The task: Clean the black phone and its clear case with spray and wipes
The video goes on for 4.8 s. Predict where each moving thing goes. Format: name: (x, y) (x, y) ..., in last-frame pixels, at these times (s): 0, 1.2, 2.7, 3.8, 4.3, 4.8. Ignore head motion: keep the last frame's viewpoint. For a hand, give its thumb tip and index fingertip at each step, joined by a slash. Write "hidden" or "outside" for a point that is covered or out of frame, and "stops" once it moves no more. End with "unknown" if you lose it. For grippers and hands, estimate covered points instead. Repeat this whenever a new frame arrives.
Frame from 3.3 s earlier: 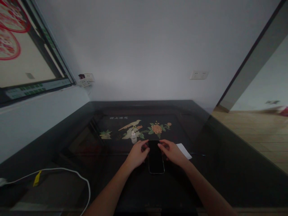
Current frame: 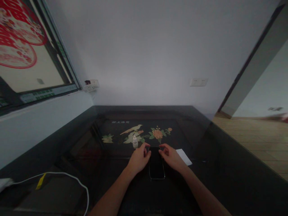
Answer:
left hand: (150, 152)/(150, 148) (150, 151)/(149, 148) (163, 154)/(149, 144) (164, 154)/(152, 146) (164, 154)/(151, 147) (161, 153)/(150, 146)
right hand: (160, 150)/(159, 148) (161, 145)/(161, 145) stops

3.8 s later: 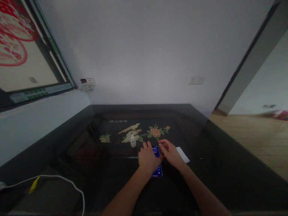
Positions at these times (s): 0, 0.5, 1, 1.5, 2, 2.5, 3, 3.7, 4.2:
black phone: (156, 161) (156, 161) (154, 160) (154, 155) (156, 154) (157, 156) (157, 156) (158, 155) (157, 154)
clear patterned phone case: (156, 162) (156, 162) (154, 161) (154, 155) (156, 155) (157, 156) (157, 157) (158, 156) (157, 154)
left hand: (161, 152)/(150, 145) (162, 153)/(149, 146) (159, 152)/(148, 145) (154, 141)/(149, 139) (148, 140)/(150, 139) stops
right hand: (159, 145)/(158, 144) (162, 145)/(160, 143) (161, 145)/(159, 144) (157, 145)/(154, 149) (156, 148)/(154, 150) (157, 150)/(154, 151) stops

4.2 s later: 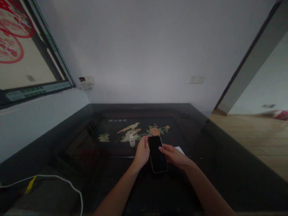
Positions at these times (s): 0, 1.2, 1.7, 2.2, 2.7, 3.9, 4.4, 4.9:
black phone: (157, 154) (158, 159) (156, 166) (163, 157) (158, 158) (156, 160) (155, 162) (155, 167)
clear patterned phone case: (157, 154) (157, 159) (153, 166) (163, 155) (159, 155) (156, 158) (156, 159) (150, 157)
left hand: (147, 138)/(152, 138) (152, 142)/(153, 145) (157, 147)/(153, 149) (168, 157)/(160, 150) (162, 158)/(159, 150) (164, 163)/(158, 151) (164, 162)/(160, 151) (159, 153)/(153, 143)
right hand: (159, 149)/(155, 149) (156, 146)/(152, 159) (160, 143)/(152, 154) (164, 152)/(158, 153) (160, 153)/(156, 155) (158, 155)/(157, 159) (158, 156)/(157, 159) (161, 152)/(161, 155)

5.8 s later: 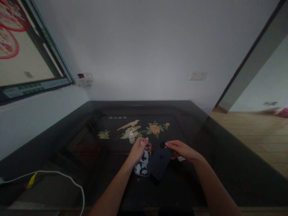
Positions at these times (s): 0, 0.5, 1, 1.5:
black phone: (161, 160) (161, 162) (158, 157) (157, 153)
left hand: (148, 138)/(147, 140) (152, 151)/(150, 143) (164, 154)/(159, 140) (161, 163)/(159, 138)
right hand: (165, 144)/(163, 149) (164, 144)/(163, 149) (163, 141)/(162, 145) (167, 147)/(161, 143)

